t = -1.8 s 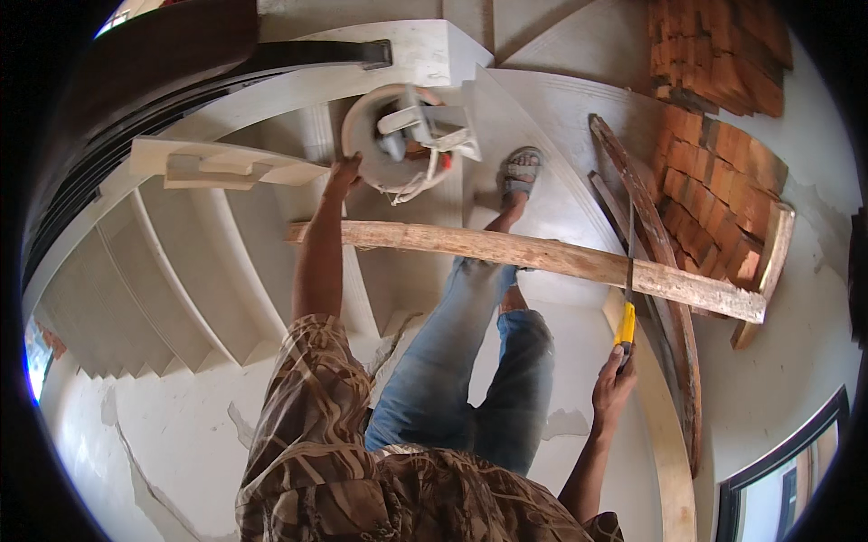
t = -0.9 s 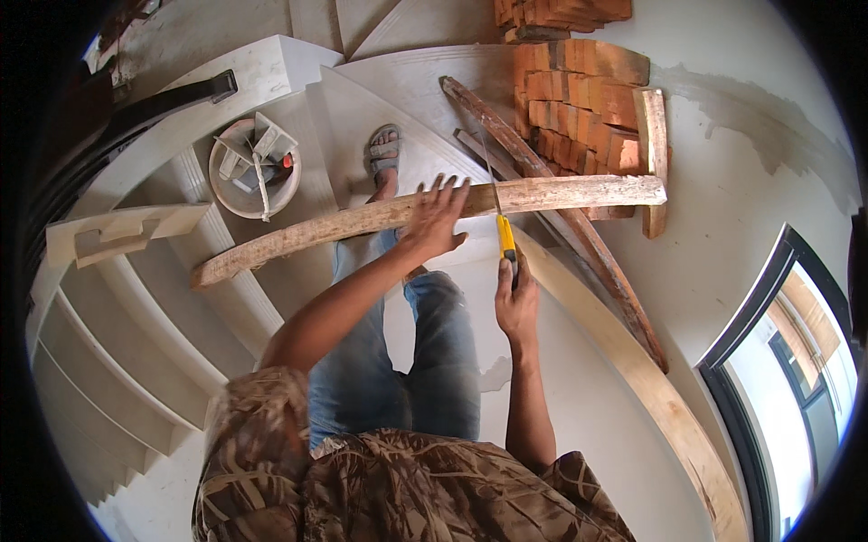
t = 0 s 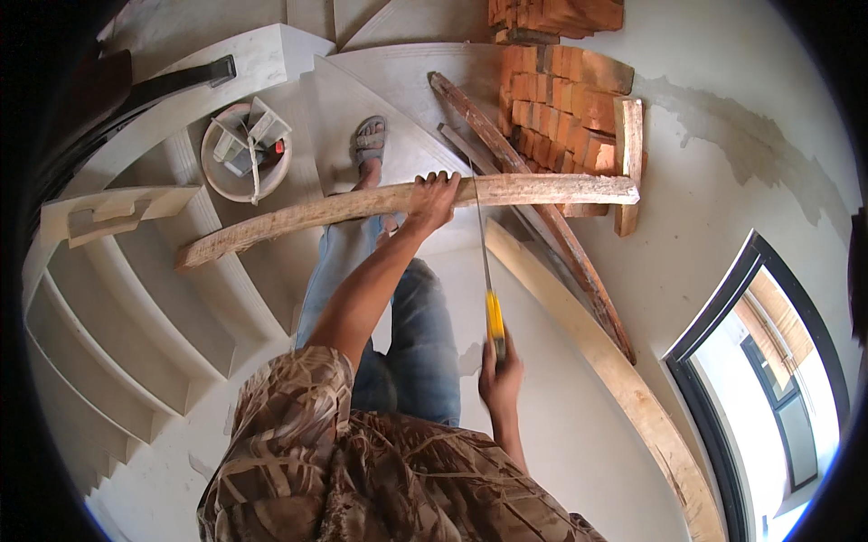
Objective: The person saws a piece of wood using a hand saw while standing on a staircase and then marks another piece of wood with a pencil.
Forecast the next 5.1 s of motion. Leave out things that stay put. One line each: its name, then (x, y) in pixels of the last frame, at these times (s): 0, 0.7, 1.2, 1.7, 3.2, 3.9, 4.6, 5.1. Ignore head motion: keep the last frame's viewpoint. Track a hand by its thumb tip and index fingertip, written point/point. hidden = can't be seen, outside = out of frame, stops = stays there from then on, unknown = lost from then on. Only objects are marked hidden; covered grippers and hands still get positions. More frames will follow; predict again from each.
yellow-handled hand saw: (491, 298) (482, 207) (492, 321) (497, 293) (482, 218) (490, 284) (490, 291) (478, 232)
right hand: (486, 341)/(501, 320) (480, 240)/(491, 228) (492, 347)/(505, 325) (499, 328)/(508, 305) (483, 258)/(494, 237) (488, 315)/(500, 293) (489, 320)/(499, 296) (476, 262)/(490, 244)

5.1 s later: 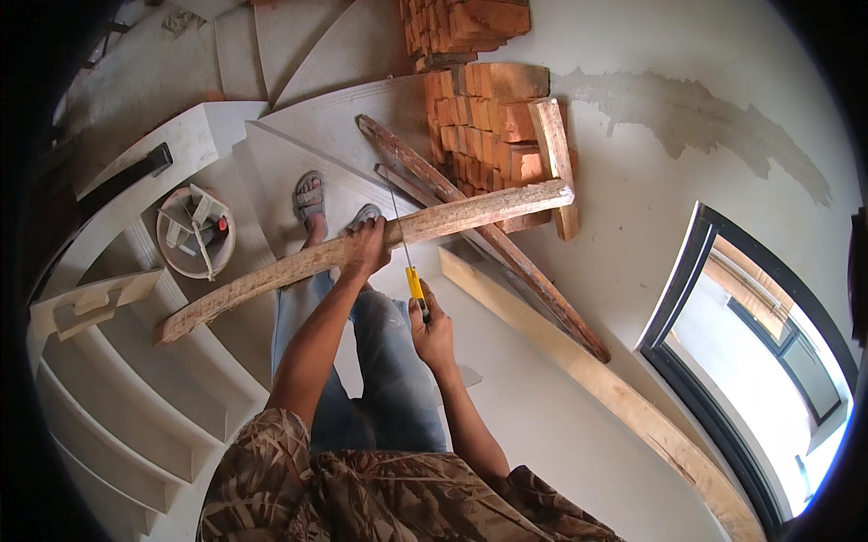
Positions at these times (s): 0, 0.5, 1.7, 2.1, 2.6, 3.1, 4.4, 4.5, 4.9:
long rough wooden beam: (355, 247) (355, 242) (335, 249) stops
yellow-handled hand saw: (411, 271) (403, 271) (435, 361) (433, 349) (412, 293) (402, 247) (402, 242) (412, 294) (407, 275)
right hand: (414, 300)/(425, 280) (407, 302)/(419, 280) (433, 369)/(440, 343) (433, 372)/(441, 348) (419, 333)/(427, 307) (410, 291)/(419, 272) (406, 285)/(414, 268) (419, 327)/(425, 305) (413, 313)/(420, 292)

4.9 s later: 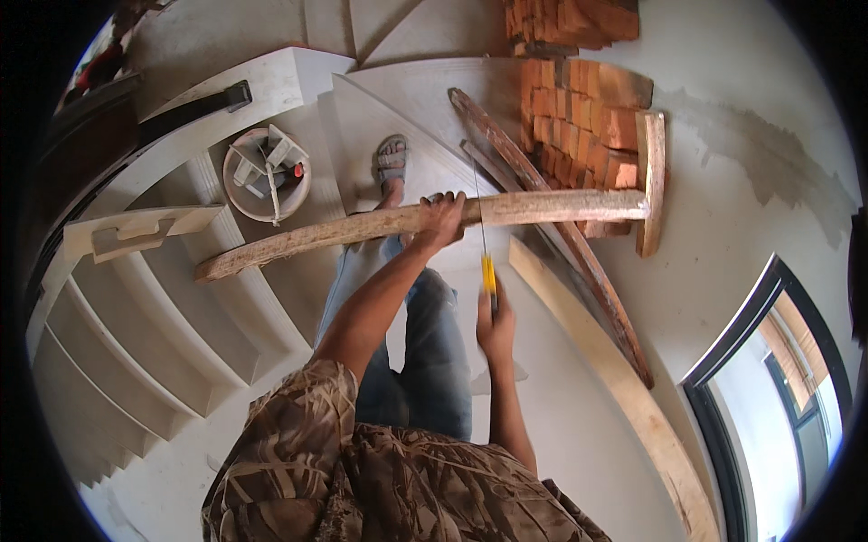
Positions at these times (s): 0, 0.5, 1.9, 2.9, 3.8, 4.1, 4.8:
yellow-handled hand saw: (487, 262) (490, 322) (483, 241) (483, 249) (481, 245) (490, 340) (477, 297)
right hand: (485, 302)/(496, 282) (486, 348)/(501, 323) (480, 272)/(492, 252) (483, 288)/(494, 270) (478, 280)/(489, 264) (486, 361)/(499, 339) (473, 329)/(488, 308)

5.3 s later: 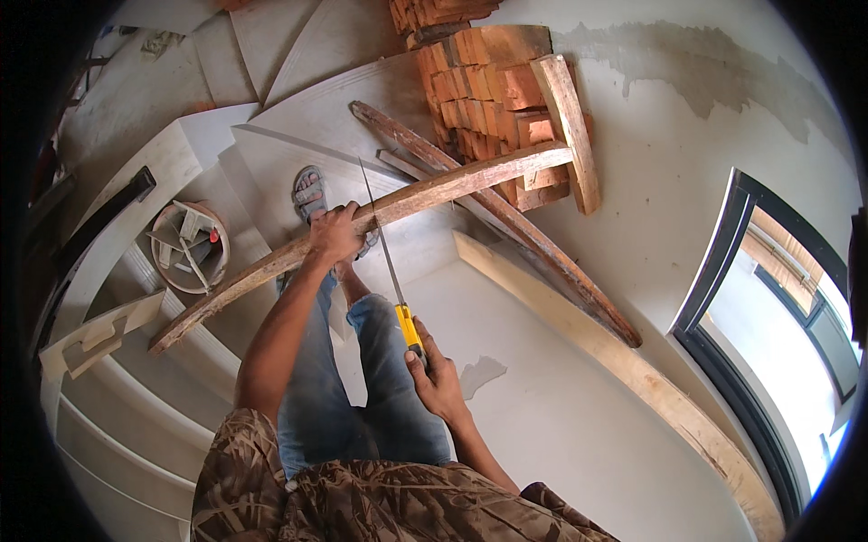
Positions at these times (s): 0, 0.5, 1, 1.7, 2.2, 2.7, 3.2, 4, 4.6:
long rough wooden beam: (359, 218) (335, 228) (319, 244) (321, 246) (331, 231) (323, 240) (326, 247) (341, 236) (330, 243)
yellow-handled hand saw: (403, 310) (404, 308) (388, 244) (430, 358) (407, 305) (425, 360) (421, 338) (411, 323) (427, 361)
right hand: (409, 352)/(422, 321) (409, 346)/(421, 317) (393, 284)/(406, 264) (434, 388)/(443, 360) (415, 351)/(426, 321) (426, 391)/(435, 360) (425, 366)/(435, 340) (417, 362)/(428, 333) (435, 395)/(443, 366)

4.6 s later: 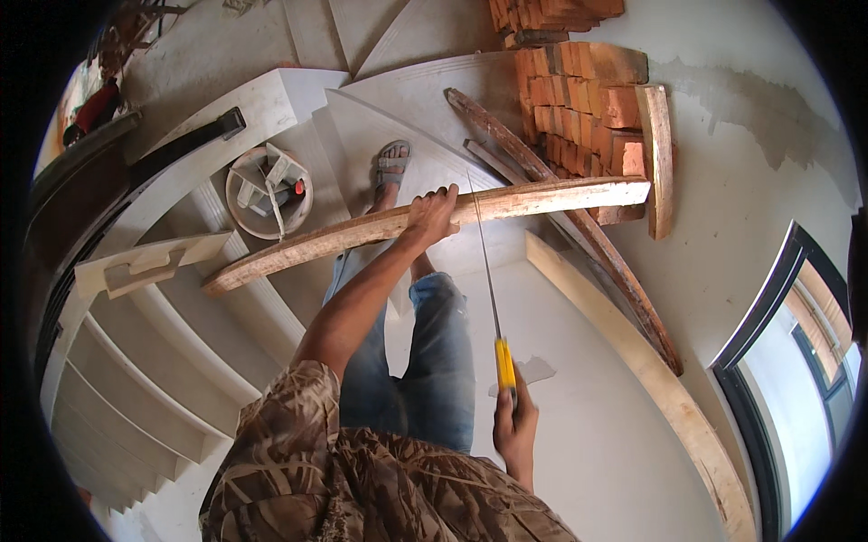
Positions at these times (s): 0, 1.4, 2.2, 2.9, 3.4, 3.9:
yellow-handled hand saw: (500, 343) (506, 353) (487, 251) (502, 344) (491, 338) (495, 355)
right hand: (502, 377)/(513, 351) (504, 377)/(515, 350) (486, 290)/(500, 268) (501, 377)/(514, 352) (485, 383)/(504, 354) (489, 387)/(508, 360)

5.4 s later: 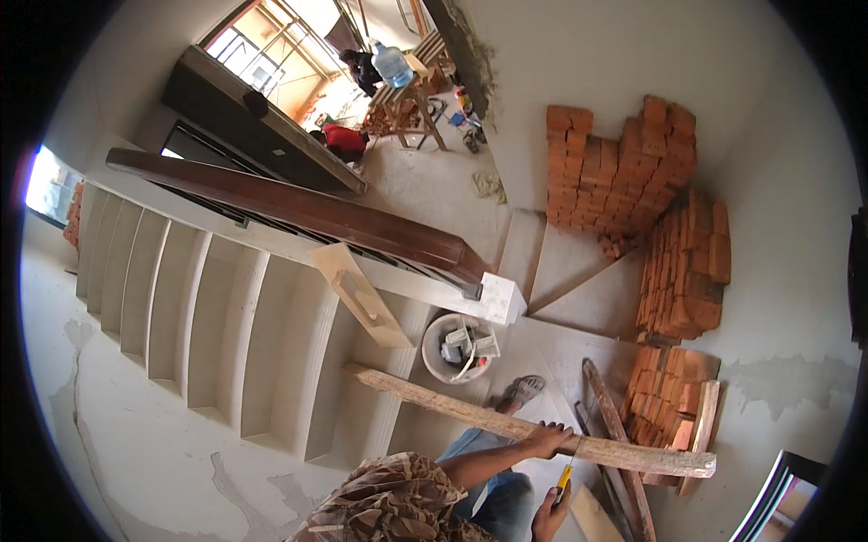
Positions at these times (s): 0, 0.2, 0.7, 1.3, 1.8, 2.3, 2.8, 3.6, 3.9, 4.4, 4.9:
long rough wooden beam: (522, 431) (521, 429) (542, 422) (541, 425) (539, 414) (535, 417) (535, 418) (535, 422) (543, 420) (558, 414) (584, 405)
yellow-handled hand saw: (567, 470) (567, 473) (578, 436) (580, 430) (577, 487) (579, 478) (574, 510) (574, 472) (574, 469) (670, 483) (702, 447)
left hand: (554, 448)/(569, 431) (552, 449)/(568, 432) (553, 434)/(556, 419) (562, 429)/(555, 416) (548, 428)/(561, 405) (547, 432)/(557, 410) (546, 433)/(555, 412) (545, 436)/(556, 413) (544, 435)/(555, 412) (534, 427)/(547, 401) (531, 424)/(541, 398)
right hand: (553, 488)/(570, 478) (554, 491)/(565, 481) (566, 459)/(579, 451) (577, 448)/(584, 445) (573, 508)/(580, 501) (573, 500)/(583, 491) (568, 526)/(580, 513) (568, 497)/(579, 486) (566, 492)/(579, 481) (649, 501)/(667, 492) (683, 466)/(702, 460)

